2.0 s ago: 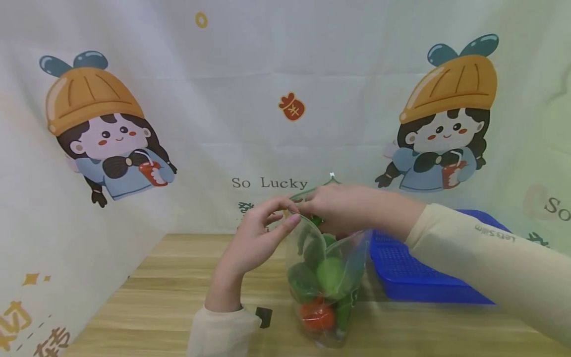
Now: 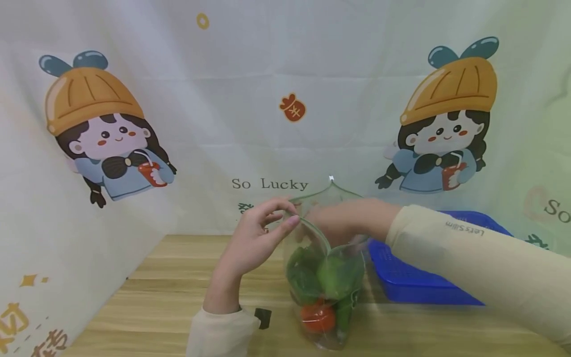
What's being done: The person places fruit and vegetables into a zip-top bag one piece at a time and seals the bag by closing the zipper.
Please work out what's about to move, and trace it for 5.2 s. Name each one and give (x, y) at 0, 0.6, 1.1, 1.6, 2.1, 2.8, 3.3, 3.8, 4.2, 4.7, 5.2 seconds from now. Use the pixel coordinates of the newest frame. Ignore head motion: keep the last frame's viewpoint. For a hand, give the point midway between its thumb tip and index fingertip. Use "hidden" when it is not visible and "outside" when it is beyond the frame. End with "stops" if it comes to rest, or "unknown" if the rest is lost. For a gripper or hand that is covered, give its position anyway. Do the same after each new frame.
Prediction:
orange-red tomato: hidden (485, 269) (485, 269) (485, 269) (470, 271) (447, 255) (401, 206) (356, 203) (350, 225) (322, 252) (322, 252)
left hand: (290, 216) (291, 216) (291, 216) (290, 217) (292, 217) (292, 217) (292, 217) (294, 217) (293, 218) (292, 215) (282, 202)
right hand: (300, 238) (362, 185) (445, 245) (456, 256) (439, 267) (418, 247) (375, 206) (344, 200) (333, 220) (351, 216) (360, 210)

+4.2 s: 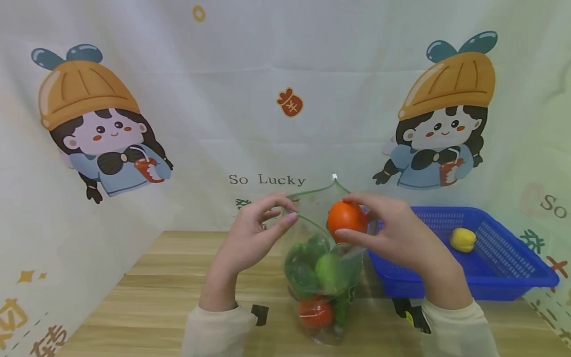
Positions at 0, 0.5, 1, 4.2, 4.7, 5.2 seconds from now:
orange-red tomato: (346, 221) (319, 250) stops
yellow peach: (462, 239) (462, 239) (462, 239) (465, 219) (414, 180) (401, 201)
left hand: (290, 214) (289, 211) (279, 198) (290, 208) stops
right hand: (330, 216) (347, 212) (357, 205) (430, 214) (386, 188) (377, 202)

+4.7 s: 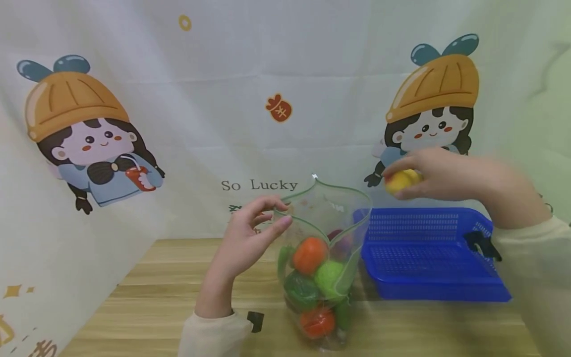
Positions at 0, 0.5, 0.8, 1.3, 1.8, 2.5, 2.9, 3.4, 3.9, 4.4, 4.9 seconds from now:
clear zip-top bag: (321, 267) (319, 266) (321, 266) (320, 267) (320, 267) (316, 266) (319, 285) (315, 279) (315, 257) (317, 262) (321, 282)
yellow peach: (402, 181) (386, 202) (368, 194) (340, 198) (311, 259) stops
left hand: (282, 215) (280, 215) (282, 215) (284, 217) (284, 217) (284, 205) (289, 212) (262, 212) (243, 200) (261, 213) (298, 241)
right hand: (376, 190) (365, 204) (353, 195) (336, 202) (326, 226) (304, 277) outside (368, 264) (367, 193) (346, 209) (300, 234)

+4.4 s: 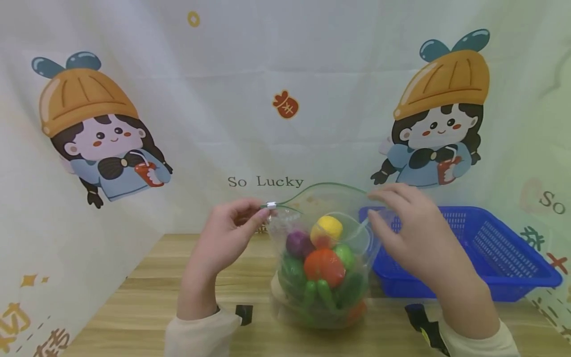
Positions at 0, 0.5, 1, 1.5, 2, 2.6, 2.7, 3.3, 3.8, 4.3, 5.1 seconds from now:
clear zip-top bag: (323, 258) (326, 277) (324, 281) (315, 272) (314, 284) (314, 283) (311, 287) (317, 283) (317, 283) (316, 281) hidden
left hand: (268, 210) (304, 237) (277, 235) (239, 224) (229, 209) (257, 205) (266, 210) (312, 252) (310, 262) (310, 262) unknown
right hand: (352, 206) (306, 230) (324, 232) (376, 213) (385, 206) (354, 194) (349, 199) (303, 262) (303, 287) (303, 285) unknown

